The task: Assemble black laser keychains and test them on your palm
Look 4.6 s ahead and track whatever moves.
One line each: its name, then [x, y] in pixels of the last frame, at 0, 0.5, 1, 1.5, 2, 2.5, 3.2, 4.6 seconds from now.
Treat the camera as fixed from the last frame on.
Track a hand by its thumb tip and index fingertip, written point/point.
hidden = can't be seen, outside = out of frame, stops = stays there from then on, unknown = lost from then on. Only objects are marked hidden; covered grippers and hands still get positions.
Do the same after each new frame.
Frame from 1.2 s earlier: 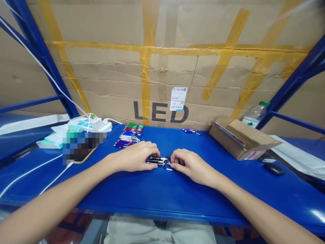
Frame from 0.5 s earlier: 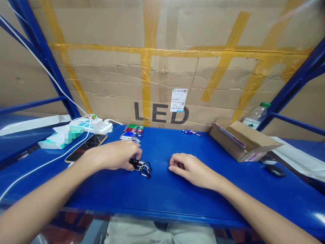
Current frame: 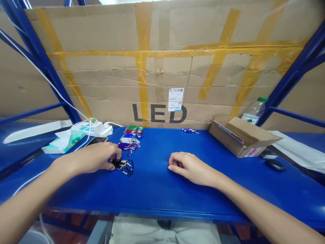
bunch of black laser keychains: [122, 165] [122, 156] [124, 154] [121, 153] [117, 153] stops
blue-purple laser keychain: [190, 130] [190, 130] [190, 130] [190, 130] [190, 130] [188, 131] [187, 131] [182, 140]
left hand: [111, 167]/[116, 162] [114, 155]/[117, 153] [116, 155]/[119, 152] [156, 157]/[158, 154] [162, 156]/[164, 151] stops
right hand: [169, 167]/[173, 169] [169, 166]/[173, 169] [170, 166]/[173, 169] [177, 151]/[178, 153] [191, 138]/[189, 132] [187, 136]/[190, 128] [185, 137]/[189, 128] [183, 140]/[181, 139]

